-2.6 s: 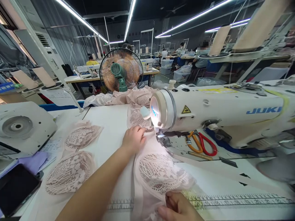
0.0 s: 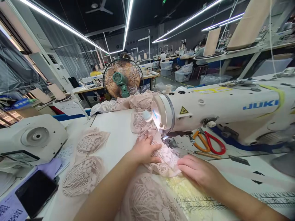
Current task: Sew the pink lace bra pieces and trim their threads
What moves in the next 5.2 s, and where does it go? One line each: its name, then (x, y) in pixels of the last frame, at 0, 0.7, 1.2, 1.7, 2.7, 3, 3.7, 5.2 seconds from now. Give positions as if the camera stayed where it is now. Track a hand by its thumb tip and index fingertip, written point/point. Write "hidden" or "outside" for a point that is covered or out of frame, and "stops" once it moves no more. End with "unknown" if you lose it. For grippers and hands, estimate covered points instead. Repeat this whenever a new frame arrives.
pink lace bra piece: (152, 175) (150, 168) (151, 171) (152, 170) (151, 167) (151, 165) (156, 164) (154, 158)
pale pink elastic strip: (230, 170) (229, 169) (232, 170) (230, 170) (228, 172) (221, 169) stops
left hand: (162, 164)/(161, 146) (152, 147)/(157, 145) (165, 161)/(165, 157) (163, 154)/(163, 156) (172, 174)/(167, 171) (155, 142)/(152, 145) (154, 160)/(159, 151) (150, 144)/(154, 141)
right hand: (183, 166)/(179, 171) (176, 158)/(170, 161) (175, 160)/(167, 159) (178, 160)/(167, 156) (184, 153)/(176, 152) (177, 182)/(167, 166) (180, 171)/(171, 161) (184, 171)/(176, 171)

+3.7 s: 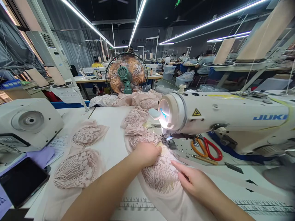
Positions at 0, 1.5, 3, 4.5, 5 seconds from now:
pink lace bra piece: (154, 163) (153, 157) (153, 142) (151, 135) (147, 133)
pale pink elastic strip: (219, 174) (219, 174) (230, 175) stops
left hand: (153, 158)/(158, 151) (150, 142)/(154, 140) (142, 146)/(147, 130) (175, 183)/(171, 168) (163, 162)/(165, 159)
right hand: (179, 172)/(169, 161) (183, 172)/(174, 172) (174, 161)/(167, 154) (184, 177)/(173, 169) (179, 168)/(171, 160)

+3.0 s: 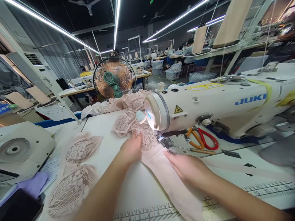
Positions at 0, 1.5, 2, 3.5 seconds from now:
pink lace bra piece: (148, 144) (145, 138) (141, 136) (139, 135)
left hand: (137, 152)/(140, 134) (175, 186)/(170, 169) (160, 165)/(163, 160) (151, 156)/(154, 156)
right hand: (172, 161)/(164, 154) (184, 177)/(173, 170) (177, 168)/(169, 160) (173, 166)/(167, 159)

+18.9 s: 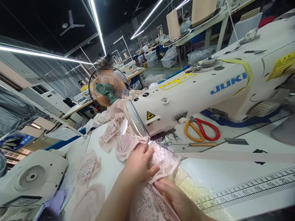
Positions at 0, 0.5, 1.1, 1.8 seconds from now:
pink lace bra piece: (152, 181) (146, 191) (150, 188) (149, 183)
pale pink elastic strip: (224, 156) (231, 159) (232, 159) (233, 160)
left hand: (157, 168)/(153, 149) (155, 173)/(161, 176) (162, 171)/(168, 168) (157, 161)/(160, 157)

